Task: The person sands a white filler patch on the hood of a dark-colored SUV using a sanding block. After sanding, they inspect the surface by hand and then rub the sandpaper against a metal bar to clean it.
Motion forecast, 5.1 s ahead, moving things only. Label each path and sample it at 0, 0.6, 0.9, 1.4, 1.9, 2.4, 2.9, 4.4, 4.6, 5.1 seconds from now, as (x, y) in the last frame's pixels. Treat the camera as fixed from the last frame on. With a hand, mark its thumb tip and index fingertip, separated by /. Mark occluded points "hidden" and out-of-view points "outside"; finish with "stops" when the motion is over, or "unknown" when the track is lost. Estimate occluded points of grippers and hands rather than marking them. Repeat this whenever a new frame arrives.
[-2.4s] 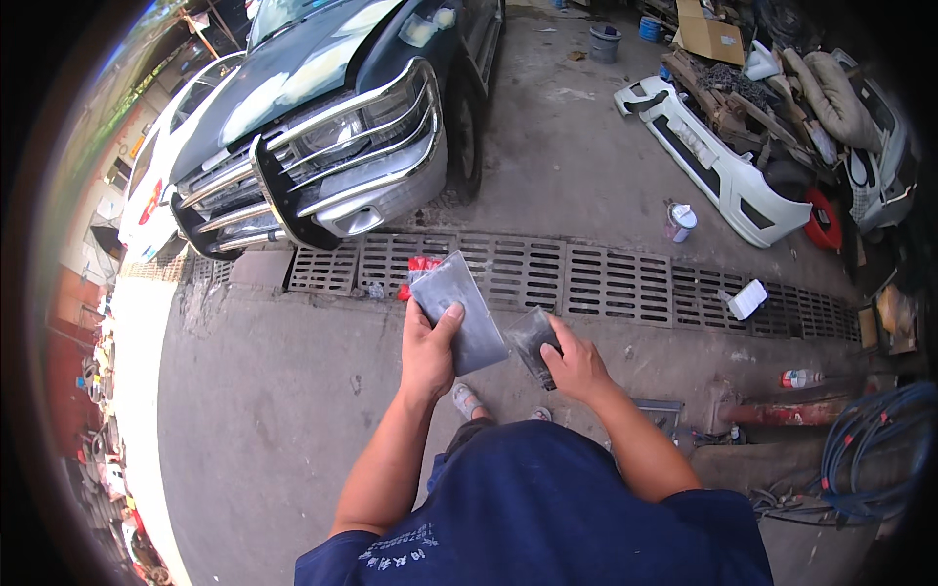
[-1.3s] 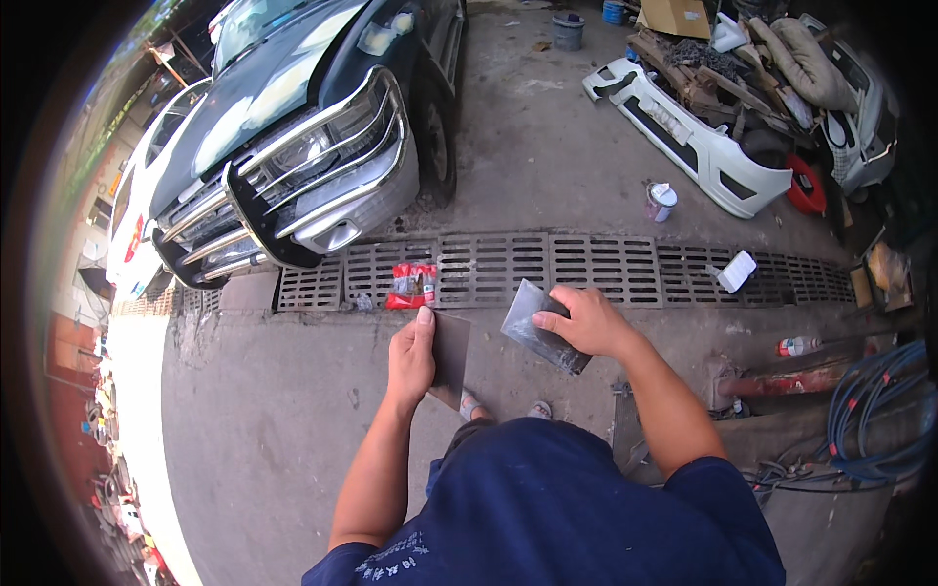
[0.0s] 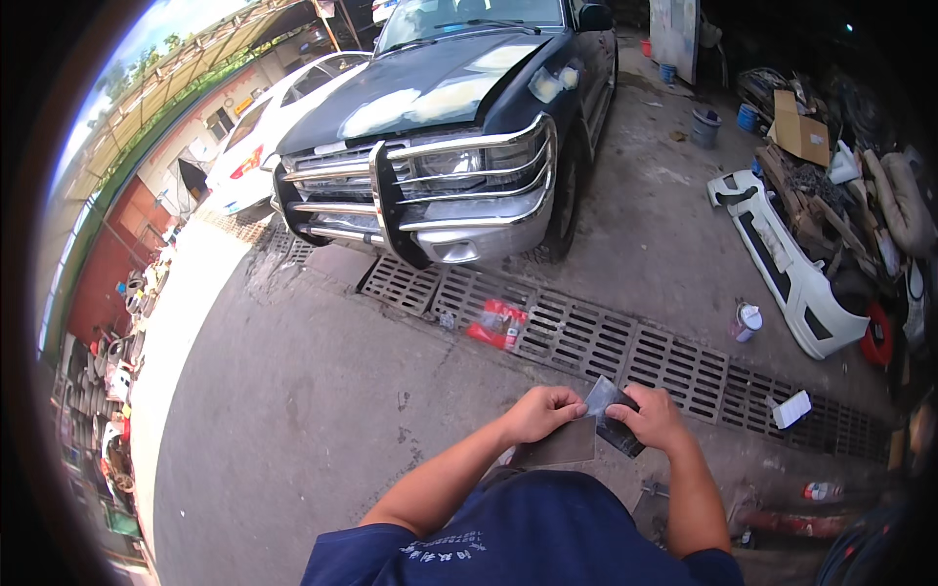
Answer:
silver-gray metal putty scraper: (557, 444) (555, 438) (558, 444) (511, 371) (529, 346) (544, 346) (560, 398) (550, 387) (545, 367) (526, 359)
dark stained metal putty scraper: (617, 416) (621, 394) (597, 398) (600, 409) (568, 437) (554, 439) (610, 366) (590, 378) (575, 436) (556, 439)
left hand: (582, 409)/(579, 414) (580, 407)/(579, 403) (582, 415)/(576, 422) (513, 348)/(523, 363) (515, 342)/(510, 315) (533, 354)/(540, 320) (545, 377)/(560, 355) (552, 368)/(549, 338) (546, 367)/(534, 325) (502, 337)/(539, 317)
right hand: (608, 410)/(628, 404) (625, 378)/(636, 385) (600, 385)/(612, 388) (602, 397)/(616, 373) (574, 424)/(572, 397) (564, 413)/(552, 395) (619, 346)/(612, 325) (593, 362)/(576, 339) (586, 399)/(576, 373) (563, 418)/(549, 396)

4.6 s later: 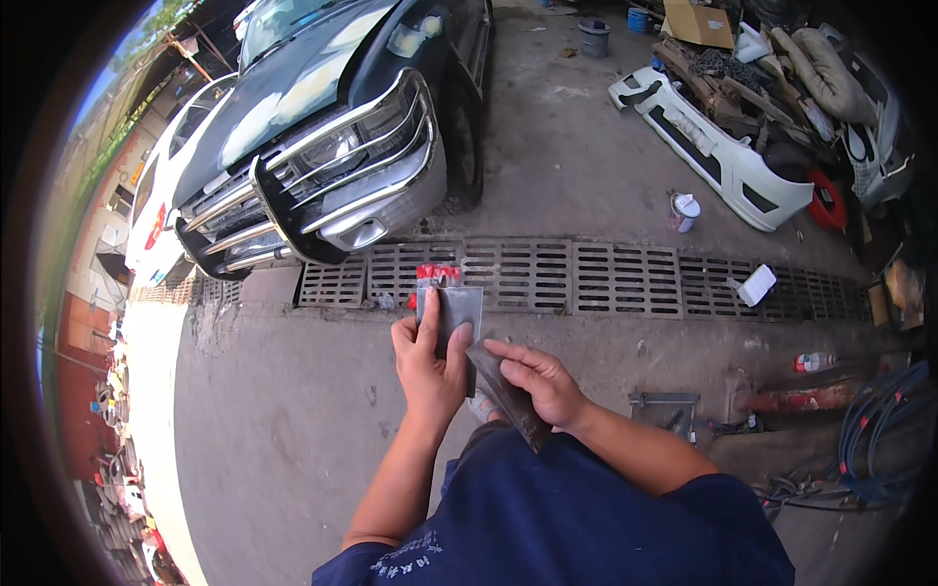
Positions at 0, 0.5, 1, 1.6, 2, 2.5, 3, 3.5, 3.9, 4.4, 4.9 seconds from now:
silver-gray metal putty scraper: (454, 331) (426, 332) (450, 334) (449, 363) (447, 360) (444, 355) (443, 355) (464, 371) (445, 347) (450, 347) (491, 370)
dark stained metal putty scraper: (510, 394) (492, 403) (495, 387) (501, 364) (487, 364) (485, 360) (484, 372) (512, 326) (512, 335) (529, 352) (531, 345)
left hand: (455, 330)/(426, 293) (389, 320)/(427, 282) (420, 325)/(437, 284) (435, 348)/(465, 309) (448, 366)/(436, 304) (463, 365)/(448, 302) (467, 378)/(449, 303) (465, 380)/(473, 338) (427, 332)/(427, 318) (442, 331)/(438, 316) (486, 360)/(487, 359)
right hand: (508, 351)/(488, 327) (490, 379)/(469, 360) (493, 363)/(472, 346) (502, 341)/(480, 324) (483, 336)/(459, 317) (487, 334)/(465, 311) (483, 348)/(459, 325) (517, 308)/(499, 281) (516, 350)/(497, 326) (524, 348)/(516, 341) (526, 336)/(531, 340)

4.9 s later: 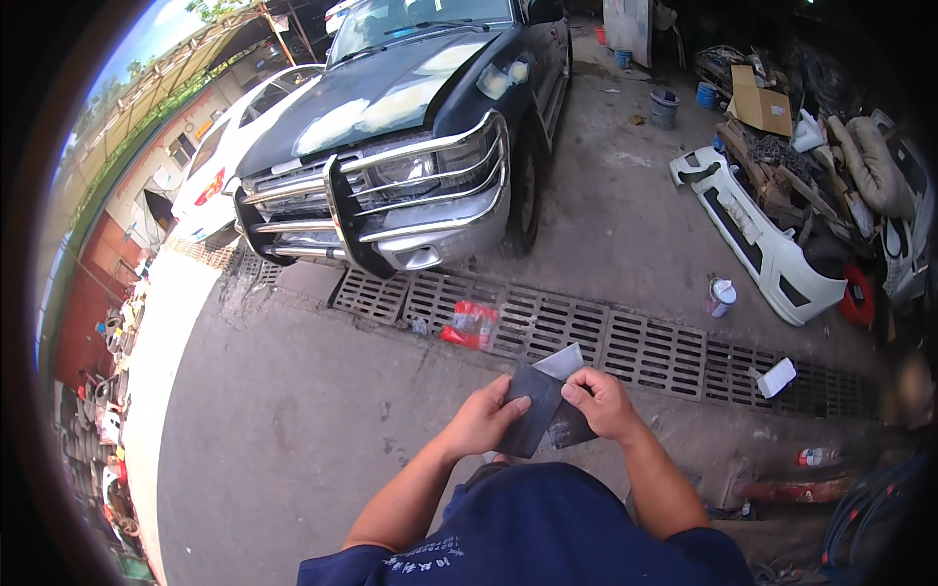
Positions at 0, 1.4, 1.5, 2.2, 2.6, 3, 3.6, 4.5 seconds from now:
silver-gray metal putty scraper: (528, 410) (513, 333) (517, 332) (603, 278) (619, 252) (616, 234) (620, 220) (614, 212)
dark stained metal putty scraper: (569, 396) (573, 311) (578, 309) (672, 286) (681, 263) (661, 241) (650, 232) (640, 236)
left hand: (527, 400)/(526, 399) (543, 306)/(543, 311) (549, 305)/(547, 312) (605, 252)/(609, 259) (614, 233)/(617, 232) (618, 222)/(616, 218) (618, 206)/(611, 201) (615, 202)/(609, 196)
right hand: (567, 387)/(569, 391) (569, 306)/(571, 310) (582, 297)/(583, 302) (668, 277)/(662, 252) (687, 245)/(660, 242) (664, 235)/(653, 222) (651, 227)/(646, 212) (636, 223)/(630, 208)

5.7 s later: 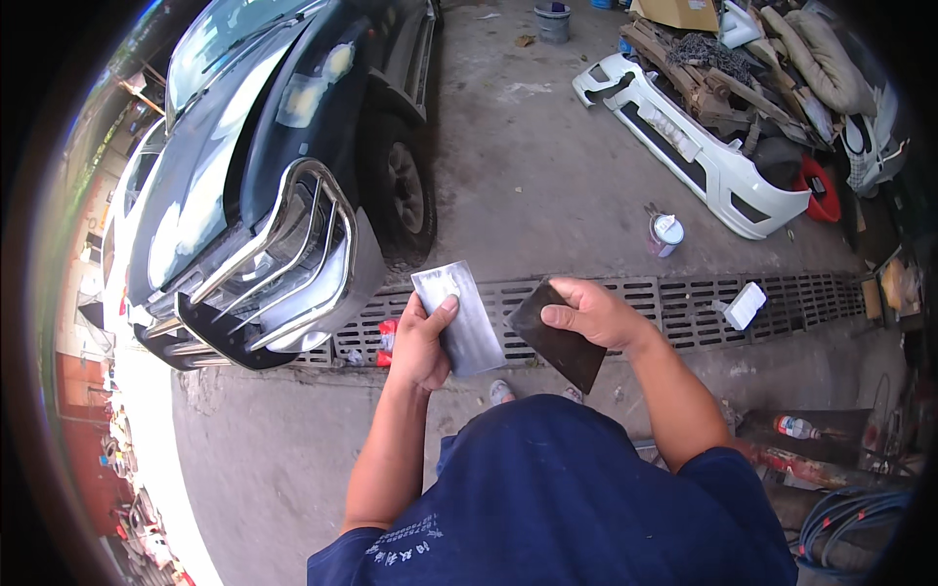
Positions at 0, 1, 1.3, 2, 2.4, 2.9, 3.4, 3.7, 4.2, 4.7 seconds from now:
silver-gray metal putty scraper: (459, 318) (481, 359) (523, 405) (419, 503) (347, 547) (292, 533) (244, 508) (225, 500) (205, 506) (179, 470)
dark stained metal putty scraper: (558, 335) (582, 339) (576, 379) (437, 454) (342, 500) (288, 506) (244, 480) (220, 473) (182, 447) (177, 430)
left hand: (455, 299)/(450, 282) (465, 301)/(484, 335) (532, 352)/(529, 348) (409, 465)/(414, 463) (325, 517)/(333, 521) (279, 507)/(281, 507) (231, 487)/(235, 488) (213, 481)/(217, 482) (194, 487)/(199, 491) (172, 459)/(178, 463)
right hand: (537, 316)/(526, 315) (569, 326)/(578, 304) (550, 372)/(555, 354) (416, 453)/(423, 437) (328, 498)/(331, 480) (274, 505)/(272, 495) (220, 475)/(218, 467) (212, 476)/(213, 471) (176, 445)/(180, 438) (169, 436)/(181, 429)

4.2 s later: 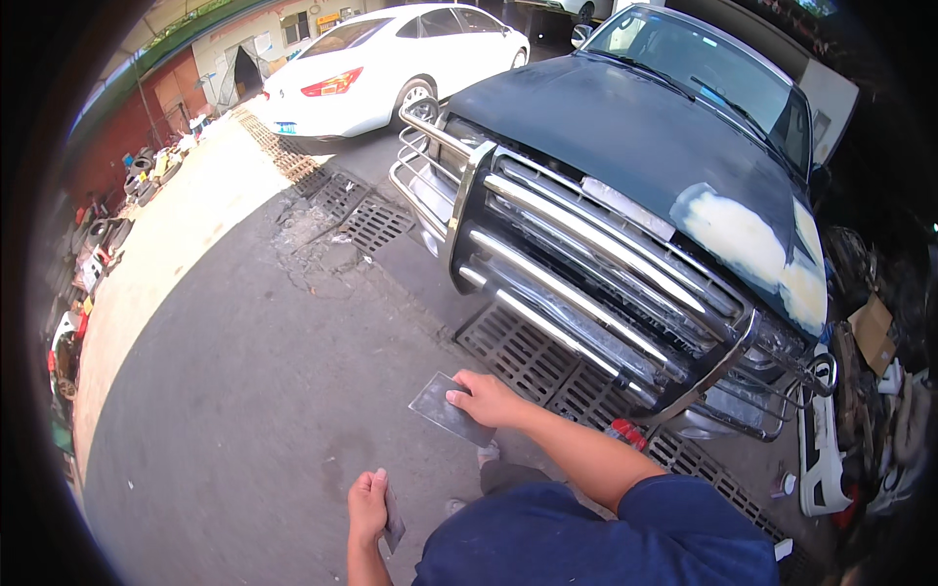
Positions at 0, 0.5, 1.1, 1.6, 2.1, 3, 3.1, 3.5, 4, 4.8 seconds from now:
silver-gray metal putty scraper: (391, 522) (333, 397) (341, 302) (340, 236) (362, 190) (352, 202) (352, 201) (359, 197) (361, 200) (311, 195)
dark stained metal putty scraper: (453, 410) (405, 345) (397, 286) (357, 215) (382, 167) (366, 189) (366, 189) (373, 186) (372, 186) (321, 182)
left hand: (379, 471)/(387, 485) (320, 359)/(333, 380) (334, 283)/(338, 289) (340, 221)/(342, 223) (361, 177)/(367, 181) (353, 189)/(358, 192) (353, 188)/(358, 191) (359, 186)/(365, 188) (360, 189)/(366, 192) (313, 188)/(316, 190)
right hand: (448, 398)/(454, 390) (386, 341)/(396, 344) (390, 277)/(385, 288) (358, 218)/(365, 222) (393, 158)/(399, 162) (519, 148)/(526, 142) (520, 149)/(527, 143) (518, 146)/(527, 140) (518, 145)/(528, 139) (383, 158)/(387, 160)

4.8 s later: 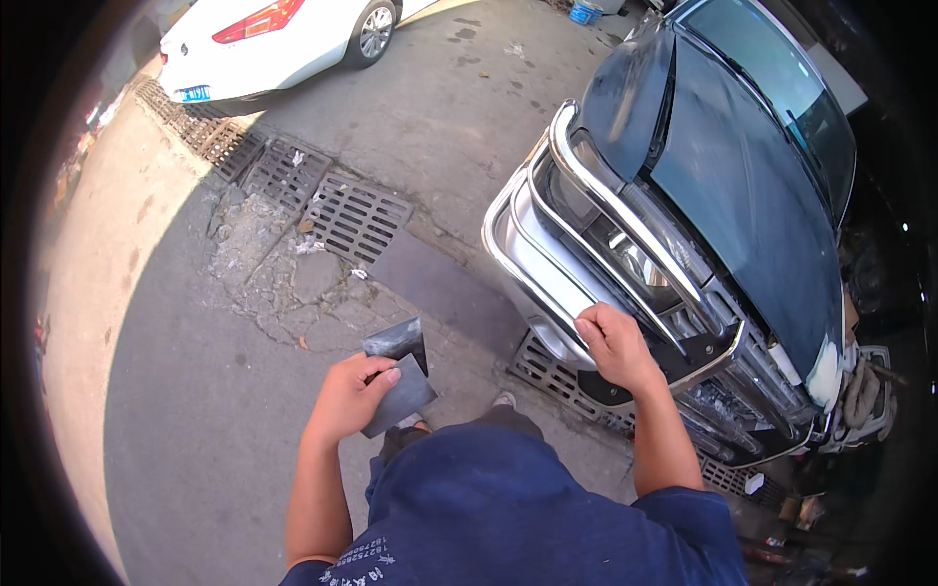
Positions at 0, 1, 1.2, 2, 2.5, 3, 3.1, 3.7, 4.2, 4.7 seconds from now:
silver-gray metal putty scraper: (399, 397) (320, 288) (318, 262) (367, 235) (421, 254) (430, 406) (426, 397) (429, 358) (355, 395) (361, 361)
dark stained metal putty scraper: (397, 349) (341, 251) (340, 222) (370, 290) (425, 282) (423, 414) (422, 402) (416, 357) (349, 394) (356, 360)
left hand: (395, 378)/(396, 371) (330, 270)/(332, 268) (324, 240)/(328, 242) (368, 215)/(372, 213) (409, 222)/(409, 223) (362, 266)/(376, 265) (374, 251)/(378, 255) (506, 164)/(508, 176) (549, 146)/(553, 180) (538, 157)/(529, 196)
right hand: (583, 325)/(589, 328) (420, 252)/(427, 253) (393, 249)/(399, 240) (383, 269)/(388, 267) (430, 277)/(439, 291) (426, 410)/(429, 424) (415, 403)/(415, 418) (417, 354)/(403, 371) (331, 379)/(317, 392) (340, 353)/(328, 363)

